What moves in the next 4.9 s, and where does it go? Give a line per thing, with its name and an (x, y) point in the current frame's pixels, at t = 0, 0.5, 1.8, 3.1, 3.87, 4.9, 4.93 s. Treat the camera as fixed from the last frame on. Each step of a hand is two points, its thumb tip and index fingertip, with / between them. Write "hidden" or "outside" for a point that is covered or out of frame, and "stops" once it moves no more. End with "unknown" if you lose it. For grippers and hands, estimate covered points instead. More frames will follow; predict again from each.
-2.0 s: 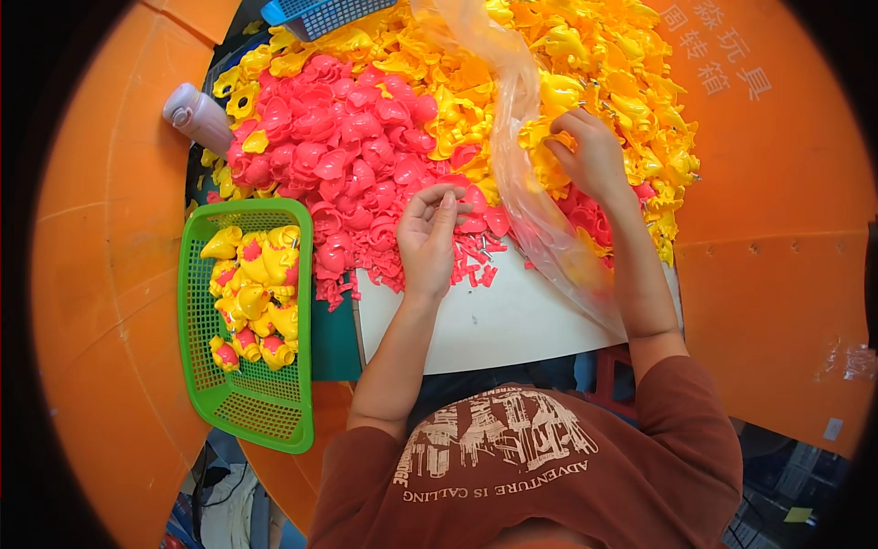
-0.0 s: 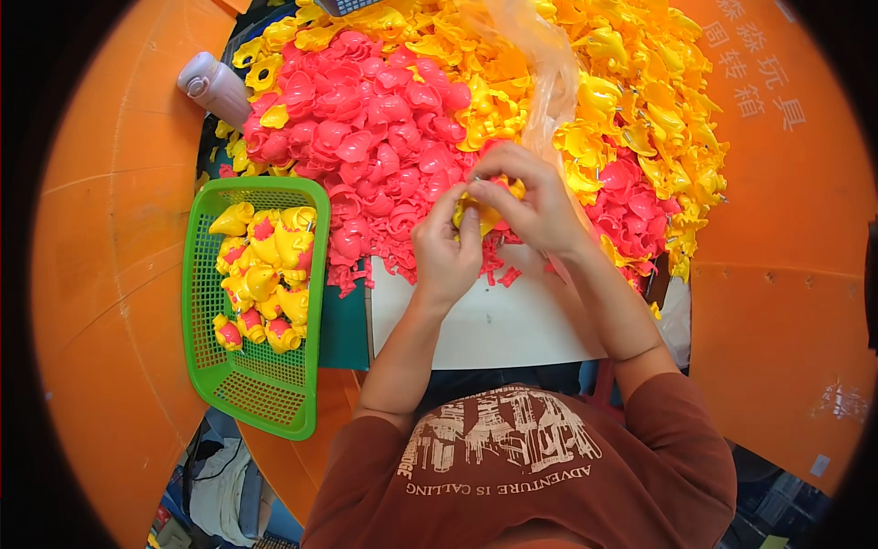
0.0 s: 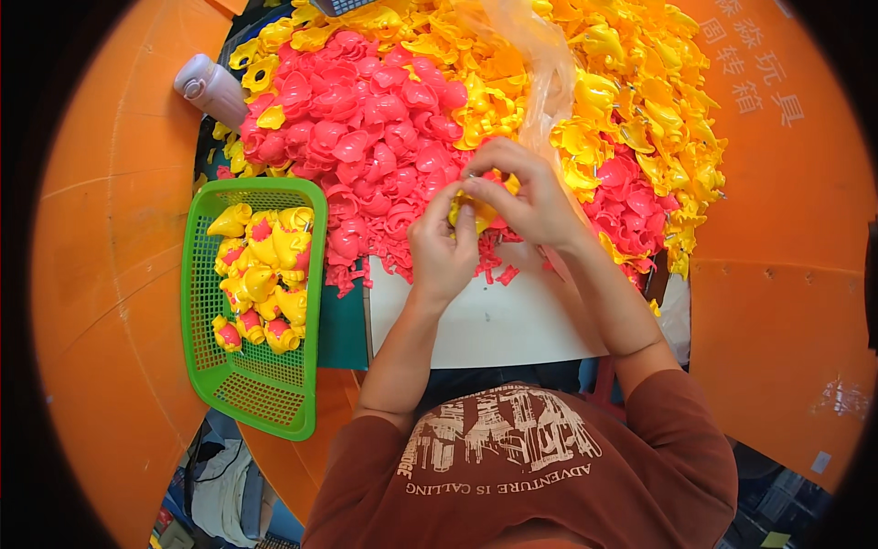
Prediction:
yellow toy shell half: (480, 206) (392, 186) (455, 184) (465, 191) (409, 185) (443, 193) (443, 194)
small metal pin: (469, 178) (362, 179) (431, 176) (442, 179) (382, 169) (419, 170) (419, 170)
pink rounded toy piece: hidden hidden (454, 196) (452, 207) (394, 199) (424, 206) (424, 206)
left hand: (467, 205)/(463, 182) (390, 182)/(383, 170) (413, 180)/(454, 161) (427, 185)/(462, 165) (366, 181)/(398, 170) (396, 177)/(433, 176) (397, 178)/(434, 176)
right hand: (474, 187)/(473, 174) (498, 230)/(502, 222) (476, 212)/(474, 200) (468, 223)/(468, 212) (488, 168)/(495, 167) (476, 154)/(475, 146) (472, 159)/(471, 151)

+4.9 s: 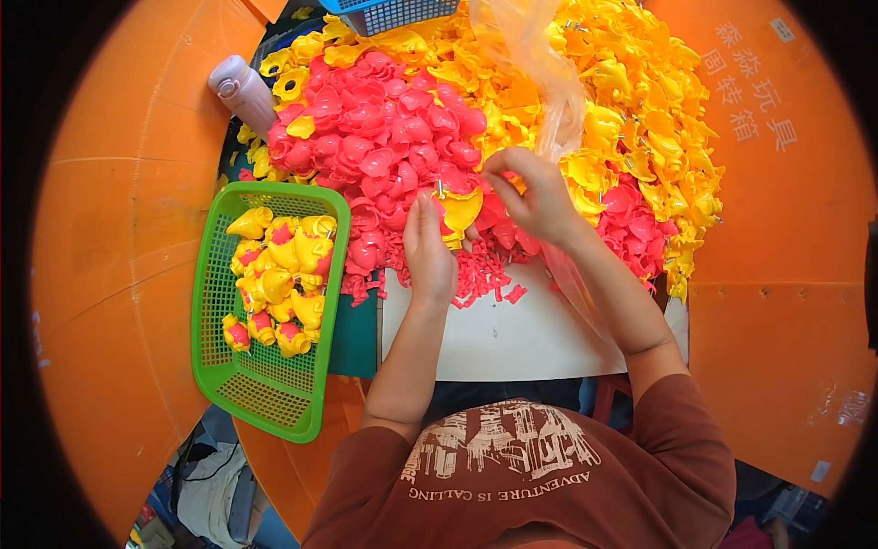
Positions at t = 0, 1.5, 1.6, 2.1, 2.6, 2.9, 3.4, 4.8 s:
yellow toy shell half: (460, 213) (453, 206) (449, 206) (464, 213) (471, 229) (470, 211) (470, 225) (470, 226)
small metal pin: (439, 189) (432, 185) (425, 187) (438, 193) (458, 192) stops
pink rounded toy piece: (442, 224) (436, 216) (432, 216) (449, 222) (462, 220) (470, 219) (464, 223) (465, 224)
yellow toy shell half: hidden hidden (509, 117) (493, 159) (482, 218) (480, 194) (481, 218) (480, 219)
left hand: (419, 195)/(452, 196) (417, 197)/(443, 188) (410, 198)/(438, 186) (433, 197)/(462, 186) (454, 201)/(464, 186) (449, 203)/(459, 183) (432, 199)/(466, 178) (432, 202)/(471, 182)
right hand: (488, 182)/(487, 174) (517, 124)/(517, 103) (509, 119)/(506, 103) (520, 160)/(512, 145) (503, 229)/(489, 204) (492, 209)/(498, 185) (490, 260)/(480, 195) (489, 257)/(478, 199)

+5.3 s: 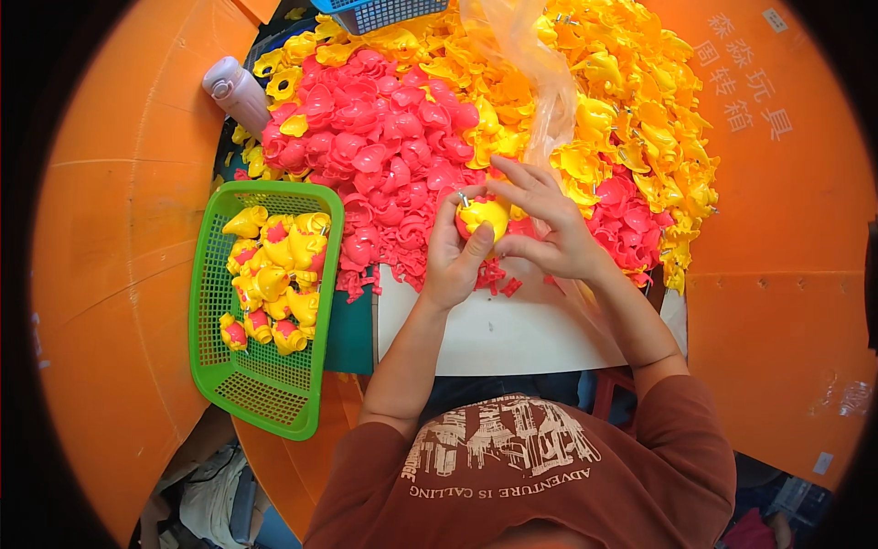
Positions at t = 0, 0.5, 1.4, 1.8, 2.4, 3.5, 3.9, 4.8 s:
yellow toy shell half: (480, 224) (477, 228) (468, 232) (468, 230) (462, 225) (467, 212) (472, 223) (438, 205)
small metal pin: (464, 199) (459, 205) (453, 201) (453, 200) (445, 201) (445, 212) (454, 221) (409, 191)
pink rounded toy piece: (464, 228) (459, 232) (456, 229) (456, 228) hidden (451, 232) (458, 241) (430, 223)
yellow toy shell half: (487, 218) (482, 224) (476, 226) (474, 223) (466, 219) (474, 220) (480, 226) (510, 228)
left hand: (486, 222)/(481, 190) (484, 235)/(477, 195) (430, 224)/(468, 195) (416, 223)/(464, 195) (444, 226)/(459, 196) (466, 234)/(458, 193) (486, 244)/(463, 200) (401, 195)/(430, 184)
right hand: (496, 257)/(490, 185) (498, 258)/(487, 203) (492, 253)/(484, 210) (491, 251)/(478, 206) (485, 250)/(470, 209) (491, 198)/(472, 180) (487, 197)/(481, 184) (510, 200)/(509, 190)

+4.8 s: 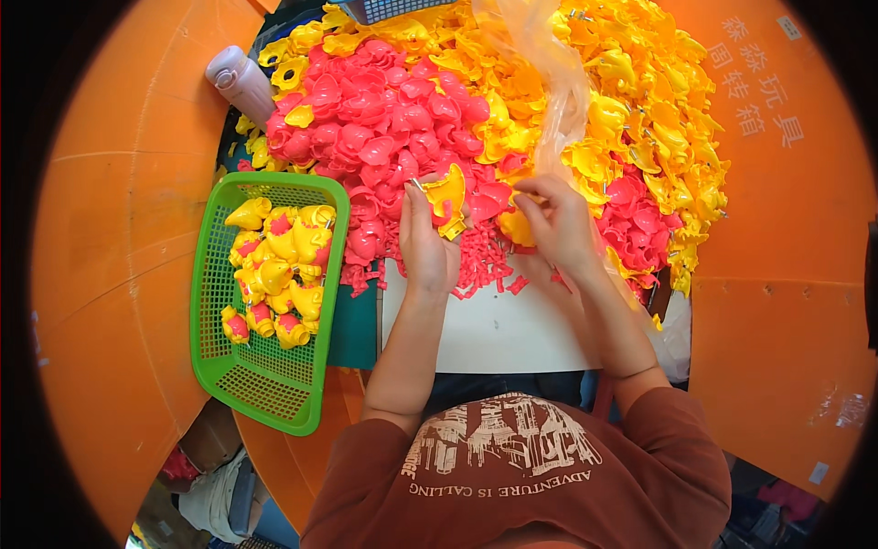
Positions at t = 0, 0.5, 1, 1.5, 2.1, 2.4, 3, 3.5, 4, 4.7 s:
yellow toy shell half: (446, 199) (465, 213) (467, 214) (469, 221) (477, 221) (460, 207) (478, 215) stops
small metal pin: (417, 184) (453, 190) (448, 187) (457, 190) (463, 192) (438, 184) (466, 186) (466, 186) (465, 187) (462, 180)
pink rounded toy piece: (438, 217) (442, 217) (447, 217) (455, 225) (447, 218) (443, 215) (470, 219) (472, 218) (472, 227) (475, 219)
yellow toy shell half: (519, 224) (521, 226) (523, 228) (525, 221) (526, 214) (527, 210) (488, 210) (489, 211) (482, 212) (482, 207)
left hand: (409, 188)/(439, 178) (426, 191)/(452, 181) (418, 186)/(463, 188) (427, 187)/(470, 190) (439, 191)/(476, 196) (418, 188)/(457, 183) (437, 191)/(470, 177) (440, 196)/(474, 178) (439, 202)/(473, 179) (451, 197)/(476, 173)
right hand: (520, 195)/(518, 185) (474, 243)/(470, 226) (506, 194)/(507, 171) (490, 203)/(486, 191) (486, 208)/(483, 196) (505, 217)/(511, 172) (490, 242)/(491, 197) (491, 244)/(493, 197) (485, 246)/(484, 198) (495, 230)/(478, 185)

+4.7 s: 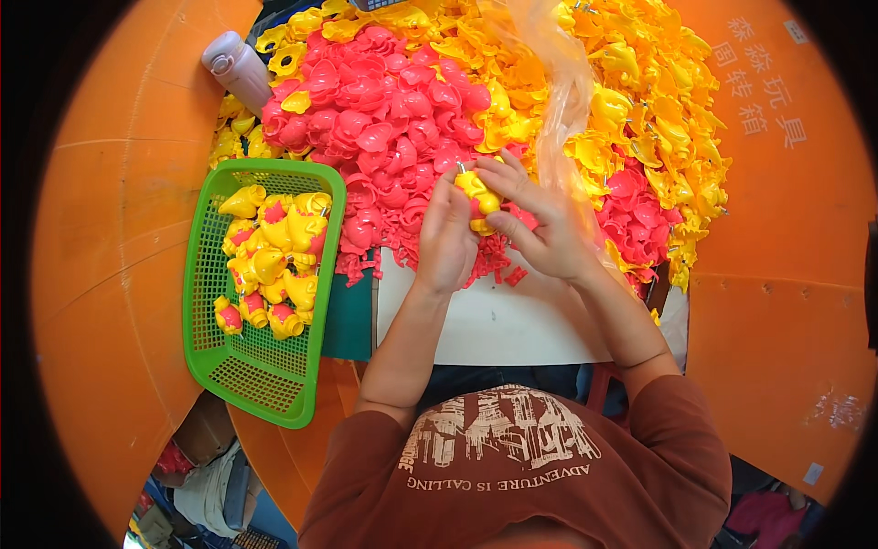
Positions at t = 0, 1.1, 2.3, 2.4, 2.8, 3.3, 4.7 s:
yellow toy shell half: (475, 202) (476, 186) (281, 198) stops
small metal pin: (461, 169) (450, 183) (275, 172) stops
yellow toy shell half: (481, 196) (481, 186) (282, 196) stops
yellow toy shell half: hidden hidden (441, 181) (454, 185) (480, 200) (474, 206) (465, 202)
small metal pin: hidden hidden hidden hidden (513, 200) (491, 195) (449, 178)
left hand: (450, 186)/(475, 162) (491, 205)/(466, 174) (434, 178)/(432, 167) (445, 180)/(439, 170) (477, 196)/(468, 182) (481, 203)/(473, 186) (467, 187)/(459, 178)
right hand: (494, 221)/(477, 174) (511, 159)/(484, 181) (531, 246)/(530, 243) (529, 243)/(529, 240) (521, 216)/(520, 202) (502, 198)/(500, 187) (496, 226)/(495, 202)

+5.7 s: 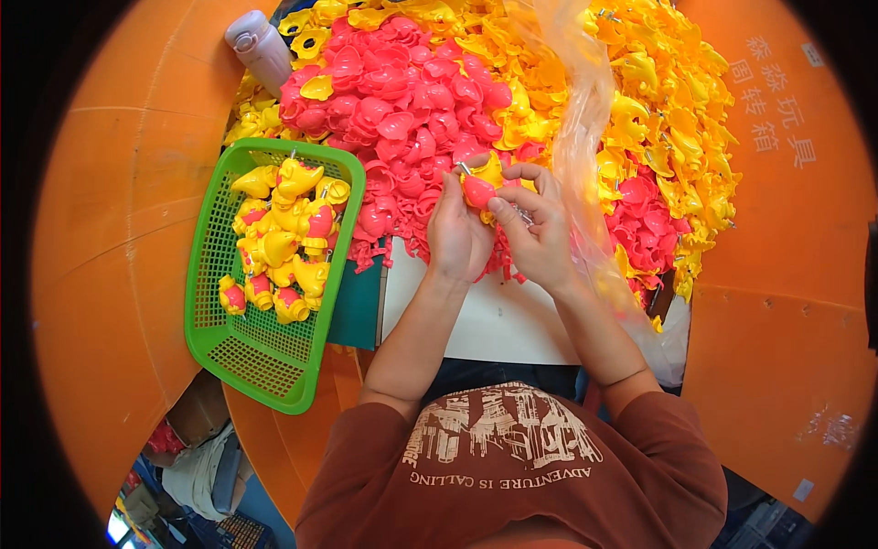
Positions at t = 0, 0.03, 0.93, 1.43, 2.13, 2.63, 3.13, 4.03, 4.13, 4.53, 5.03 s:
yellow toy shell half: (484, 180) (484, 179) (474, 176) (489, 215) (500, 205) (500, 208) (508, 209) (460, 175) (450, 172) (464, 179) (500, 209)
small metal pin: (465, 169) (465, 168) (444, 163) (483, 170) (481, 168) (485, 171) (490, 189) (434, 155) (422, 154) (441, 156) (488, 175)
pink rounded toy piece: (477, 192) (477, 192) (466, 195) (478, 206) (489, 201) (494, 212) (488, 217) (444, 194) (439, 191) (450, 197) hidden
yellow toy shell half: hidden hidden (519, 131) (518, 200) (509, 200) (507, 205) (514, 206) (525, 187) (526, 192) (532, 179) hidden
left hand: (440, 174)/(482, 157) (440, 175)/(482, 157) (447, 170)/(468, 151) (469, 177)/(500, 169) (465, 180)/(493, 160) (468, 186)/(500, 166) (509, 216)/(507, 177) (441, 168)/(452, 157) (425, 165)/(444, 156) (433, 164)/(456, 159) (479, 184)/(495, 176)
right hand: (492, 206)/(492, 197) (492, 206)/(492, 196) (523, 154)/(520, 139) (521, 182)/(507, 182) (508, 243)/(510, 174) (506, 251)/(501, 187) (537, 193)/(523, 159) (519, 229)/(528, 169) (524, 225)/(525, 179) (513, 246)/(507, 238) (521, 193)/(516, 179)

